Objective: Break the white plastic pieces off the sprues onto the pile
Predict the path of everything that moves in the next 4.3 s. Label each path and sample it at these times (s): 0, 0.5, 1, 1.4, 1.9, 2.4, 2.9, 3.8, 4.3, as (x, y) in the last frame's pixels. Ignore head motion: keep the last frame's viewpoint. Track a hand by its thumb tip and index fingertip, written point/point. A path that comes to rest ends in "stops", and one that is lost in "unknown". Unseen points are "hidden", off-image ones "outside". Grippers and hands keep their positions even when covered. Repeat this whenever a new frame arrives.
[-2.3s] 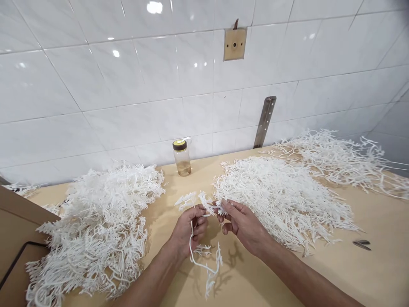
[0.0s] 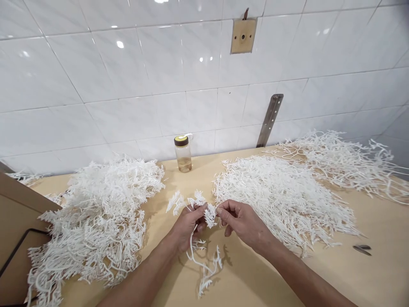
left hand: (209, 203)/(205, 217) (211, 214)/(210, 210) (206, 204)/(203, 204) (212, 209)/(207, 207) (210, 207)/(206, 206) (211, 210)/(207, 205) (209, 206)/(206, 208) (210, 208)/(206, 214) (214, 210)/(213, 212)
right hand: (217, 209)/(219, 219) (220, 206)/(219, 207) (217, 209)/(216, 214) (220, 205)/(219, 216) (221, 206)/(216, 208) (218, 205)/(220, 216) (220, 208)/(220, 214) (221, 211)/(219, 211) (223, 209)/(219, 211)

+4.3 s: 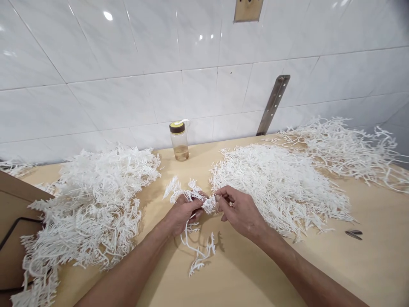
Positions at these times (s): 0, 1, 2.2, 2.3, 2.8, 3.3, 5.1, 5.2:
left hand: (209, 199)/(208, 200) (213, 206)/(202, 208) (212, 202)/(203, 209) (213, 202)/(203, 210) (213, 207)/(202, 214) (215, 208)/(203, 208) (211, 207)/(202, 210) (211, 209)/(203, 212)
right hand: (219, 198)/(215, 199) (233, 188)/(229, 193) (216, 196)/(213, 199) (217, 197)/(214, 201) (217, 200)/(216, 205) (230, 191)/(226, 196) (211, 202)/(215, 208) (211, 202)/(216, 209)

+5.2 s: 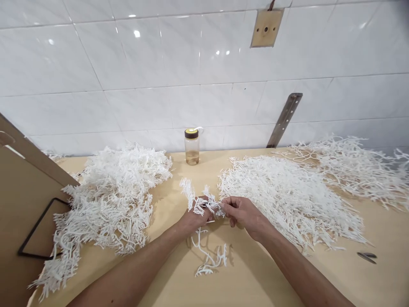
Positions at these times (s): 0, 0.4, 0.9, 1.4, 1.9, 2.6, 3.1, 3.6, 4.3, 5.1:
white plastic sprue with branch-like pieces: (203, 217) (201, 215) (202, 216) (202, 212) (202, 213) (202, 213) (202, 216) (196, 207) stops
left hand: (219, 211)/(211, 212) (223, 209)/(214, 211) (222, 211)/(214, 211) (221, 200)/(215, 202) (220, 199)/(214, 205) (219, 202)/(211, 210) (223, 211)/(213, 214) (212, 189)/(205, 196) (210, 190)/(210, 199) (211, 194)/(214, 199)
right hand: (219, 204)/(224, 211) (225, 203)/(228, 209) (246, 193)/(244, 197) (224, 197)/(222, 200) (219, 204)/(218, 207) (227, 209)/(227, 215) (227, 216)/(230, 221) (225, 211)/(227, 216) (230, 199)/(232, 201) (237, 196)/(237, 194)

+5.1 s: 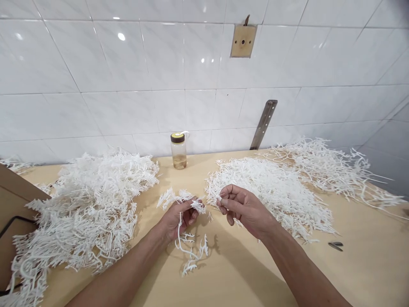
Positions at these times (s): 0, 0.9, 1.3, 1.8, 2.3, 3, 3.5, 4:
left hand: (197, 199)/(200, 204) (198, 199)/(201, 205) (199, 200)/(196, 207) (206, 202)/(201, 219) (206, 210)/(202, 222) (204, 207)/(202, 210) (205, 205)/(197, 219) (208, 208)/(199, 217)
right hand: (221, 201)/(221, 198) (218, 207)/(220, 204) (226, 193)/(226, 195) (210, 205)/(205, 205) (210, 209)/(205, 209) (216, 206)/(215, 210) (215, 207)/(211, 208) (212, 206)/(213, 212)

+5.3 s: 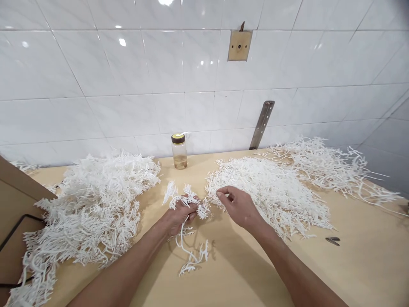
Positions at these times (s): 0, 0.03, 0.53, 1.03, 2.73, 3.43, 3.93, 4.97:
left hand: (204, 205)/(194, 211) (204, 205)/(194, 211) (209, 207)/(201, 210) (209, 211)/(201, 212) unknown
right hand: (220, 193)/(218, 196) (217, 195)/(215, 199) (208, 204)/(207, 209) (223, 199)/(222, 204) (205, 205)/(207, 212) (212, 209)/(212, 215) (213, 205)/(212, 210) (210, 206)/(206, 207)

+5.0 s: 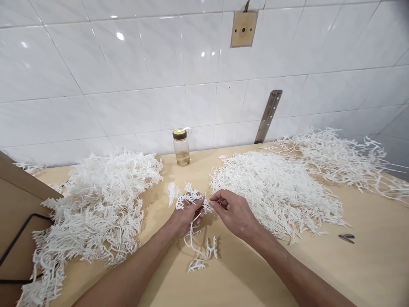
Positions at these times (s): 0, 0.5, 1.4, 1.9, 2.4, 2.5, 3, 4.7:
left hand: (209, 196)/(202, 210) (208, 199)/(203, 211) (211, 199)/(199, 210) (210, 200)/(201, 207) (214, 204)/(204, 205) (213, 203)/(204, 205) (210, 200)/(203, 203) (208, 197)/(202, 200)
right hand: (214, 203)/(210, 204) (211, 205)/(208, 208) (210, 204)/(209, 207) (209, 203)/(212, 209) (215, 205)/(215, 211) (215, 203)/(215, 209) (226, 192)/(223, 193) (225, 191)/(222, 192)

